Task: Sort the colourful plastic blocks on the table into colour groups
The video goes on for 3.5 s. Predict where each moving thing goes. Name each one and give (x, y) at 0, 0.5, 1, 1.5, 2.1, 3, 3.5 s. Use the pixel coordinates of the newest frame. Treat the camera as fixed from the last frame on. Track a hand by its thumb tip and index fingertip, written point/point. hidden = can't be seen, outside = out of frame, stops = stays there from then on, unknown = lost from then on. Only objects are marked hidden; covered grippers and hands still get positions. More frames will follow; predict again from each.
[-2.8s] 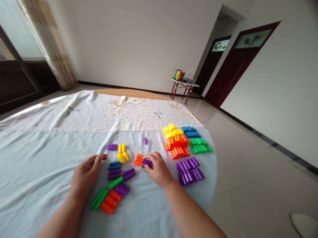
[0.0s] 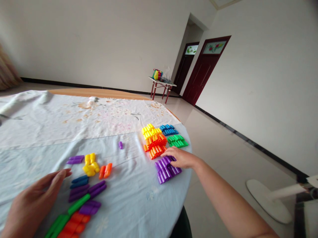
small purple plastic peg: (121, 145) (121, 145) (121, 145) (121, 145) (121, 145) (124, 162) (117, 165)
right hand: (174, 162)/(160, 158) (166, 158)/(158, 149) (176, 165)/(169, 152) (174, 163)/(167, 151) (120, 170)/(115, 165) (123, 164)/(118, 160) (123, 165)/(117, 162)

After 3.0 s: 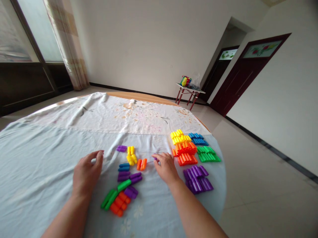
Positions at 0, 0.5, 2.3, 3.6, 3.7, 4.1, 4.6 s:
purple plastic block: (131, 192) (131, 192) (131, 192) (147, 182) (147, 182) (147, 179) (149, 179)
right hand: (156, 161)/(152, 156) (156, 162)/(151, 157) (182, 172)/(179, 172) (150, 176)/(146, 171) (151, 174)/(147, 169) (146, 176)/(147, 170) (143, 192)/(147, 171)

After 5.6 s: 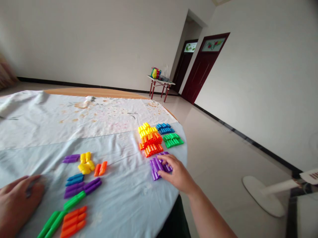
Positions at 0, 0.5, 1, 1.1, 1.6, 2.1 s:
right hand: (160, 173)/(157, 158) (170, 172)/(165, 160) (166, 169)/(162, 162) (152, 172)/(148, 167) (99, 191)/(90, 185) (102, 191)/(91, 187)

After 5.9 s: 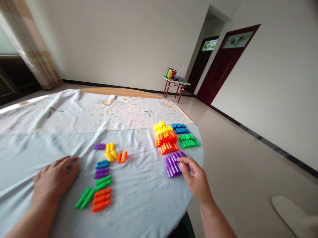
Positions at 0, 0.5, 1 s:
orange plastic block: (122, 157) (122, 158) (125, 164)
right hand: (181, 165)/(178, 161) (127, 163)/(122, 158) (124, 159)/(128, 161)

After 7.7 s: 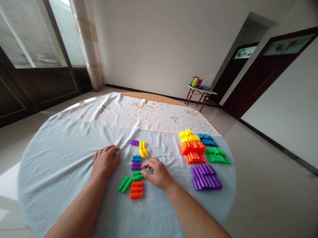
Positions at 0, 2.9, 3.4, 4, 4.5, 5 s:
purple plastic block: (137, 166) (210, 177) (208, 175) hidden hidden hidden
right hand: (142, 172)/(141, 169) (209, 181)/(209, 170) (202, 176)/(201, 167) (156, 165)/(153, 162) (143, 181)/(140, 172) (146, 164)/(143, 159)

